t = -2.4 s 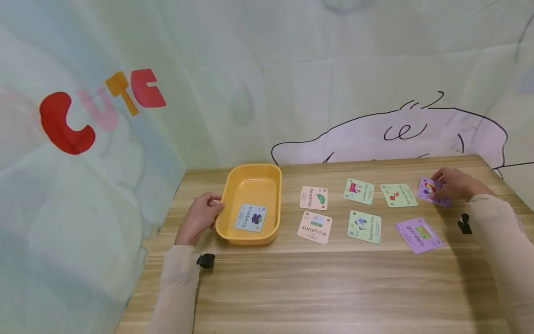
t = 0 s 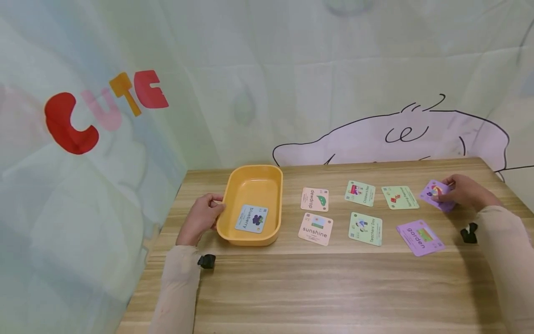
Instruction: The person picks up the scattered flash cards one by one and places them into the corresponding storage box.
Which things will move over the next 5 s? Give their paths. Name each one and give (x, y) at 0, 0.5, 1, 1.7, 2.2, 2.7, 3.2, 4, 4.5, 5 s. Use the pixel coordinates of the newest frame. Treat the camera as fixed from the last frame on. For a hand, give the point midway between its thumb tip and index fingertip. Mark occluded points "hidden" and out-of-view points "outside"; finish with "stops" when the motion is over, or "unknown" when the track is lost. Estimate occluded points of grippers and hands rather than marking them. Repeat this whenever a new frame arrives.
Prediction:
purple flash card with rainbow-colored picture: hidden (442, 196) (442, 195) (441, 193) (438, 190) (427, 185) (405, 179) (375, 174) (363, 174) (348, 176)

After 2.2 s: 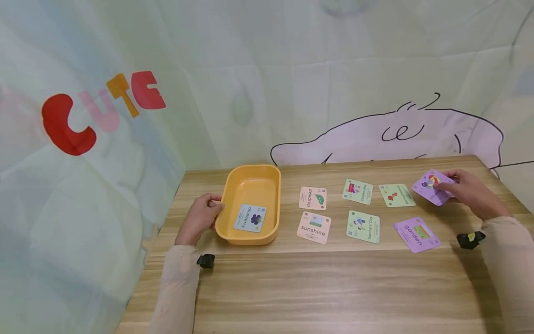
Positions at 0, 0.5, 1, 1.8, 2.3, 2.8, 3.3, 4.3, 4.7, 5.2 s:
purple flash card with rainbow-colored picture: (434, 187) (423, 183) (402, 177) (372, 173) (360, 173) (346, 175) (332, 176) (306, 185) (299, 188) (291, 190)
right hand: (423, 181) (412, 176) (389, 170) (361, 167) (348, 166) (333, 167) (320, 168) (295, 177) (287, 180) (280, 182)

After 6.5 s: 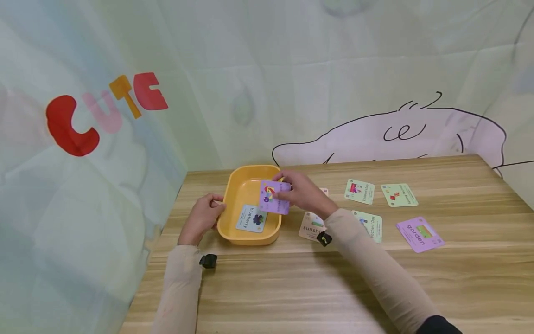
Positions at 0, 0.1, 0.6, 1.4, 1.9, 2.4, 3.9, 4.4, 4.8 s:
purple flash card with rainbow-colored picture: (275, 197) (274, 198) (269, 199) (265, 201) (263, 201) (262, 201) (256, 216) stops
right hand: (263, 190) (263, 191) (259, 193) (255, 194) (255, 195) (255, 196) (255, 196) (259, 191) (280, 190)

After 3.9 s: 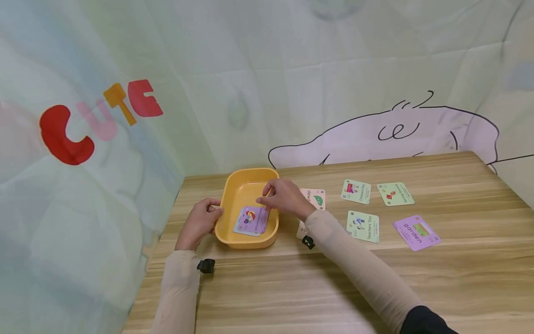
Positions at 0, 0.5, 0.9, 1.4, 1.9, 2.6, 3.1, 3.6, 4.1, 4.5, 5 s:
right hand: (252, 199) (256, 194) (277, 192) (315, 194) (342, 198) (373, 205) (391, 210) (391, 218) (393, 221) (398, 221) (399, 224)

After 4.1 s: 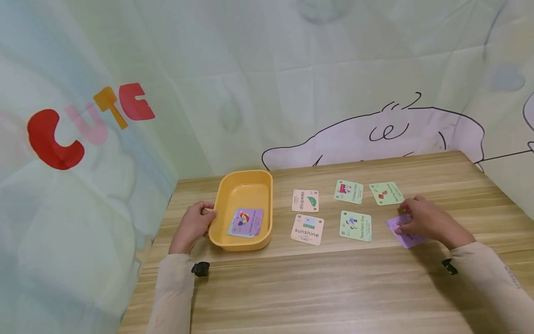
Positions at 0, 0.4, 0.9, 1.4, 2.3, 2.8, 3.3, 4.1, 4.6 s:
right hand: (385, 220) (390, 220) (391, 222) (392, 224) (395, 226) (394, 228) (394, 224) stops

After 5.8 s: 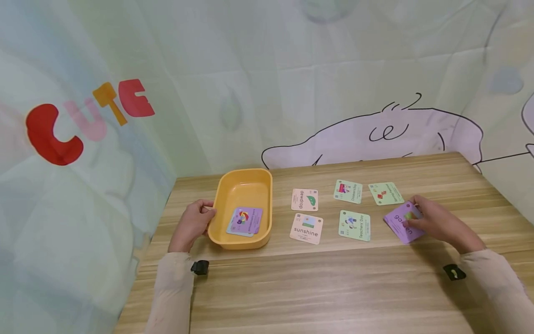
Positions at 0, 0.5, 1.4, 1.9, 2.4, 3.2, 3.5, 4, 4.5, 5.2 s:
purple "garden" flash card: (406, 223) (407, 220) (405, 220) (404, 218) (403, 218) (403, 217) (403, 216) (401, 214) (394, 208) (376, 198)
right hand: (393, 215) (393, 212) (390, 213) (388, 212) (388, 211) (389, 214) (389, 212) (386, 207) (379, 197) (362, 189)

